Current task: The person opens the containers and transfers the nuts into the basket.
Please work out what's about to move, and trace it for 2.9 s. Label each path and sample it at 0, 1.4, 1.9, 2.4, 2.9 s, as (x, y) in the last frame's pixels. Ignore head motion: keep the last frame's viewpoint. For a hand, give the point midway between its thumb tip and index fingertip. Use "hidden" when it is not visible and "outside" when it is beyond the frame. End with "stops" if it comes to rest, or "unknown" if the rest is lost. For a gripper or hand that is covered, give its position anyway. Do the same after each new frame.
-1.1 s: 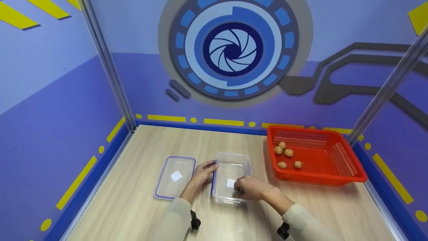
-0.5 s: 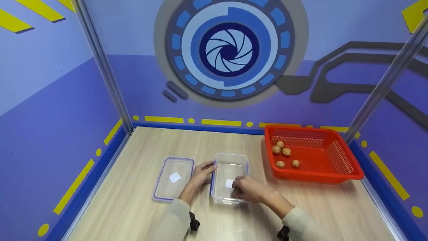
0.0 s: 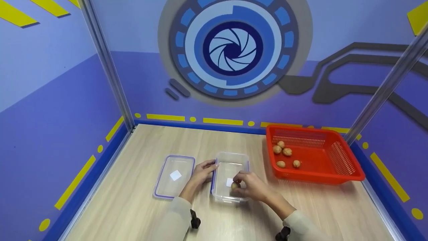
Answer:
brown walnut: (235, 186) (282, 148) (279, 152) stops
right hand: (236, 189) (284, 149) stops

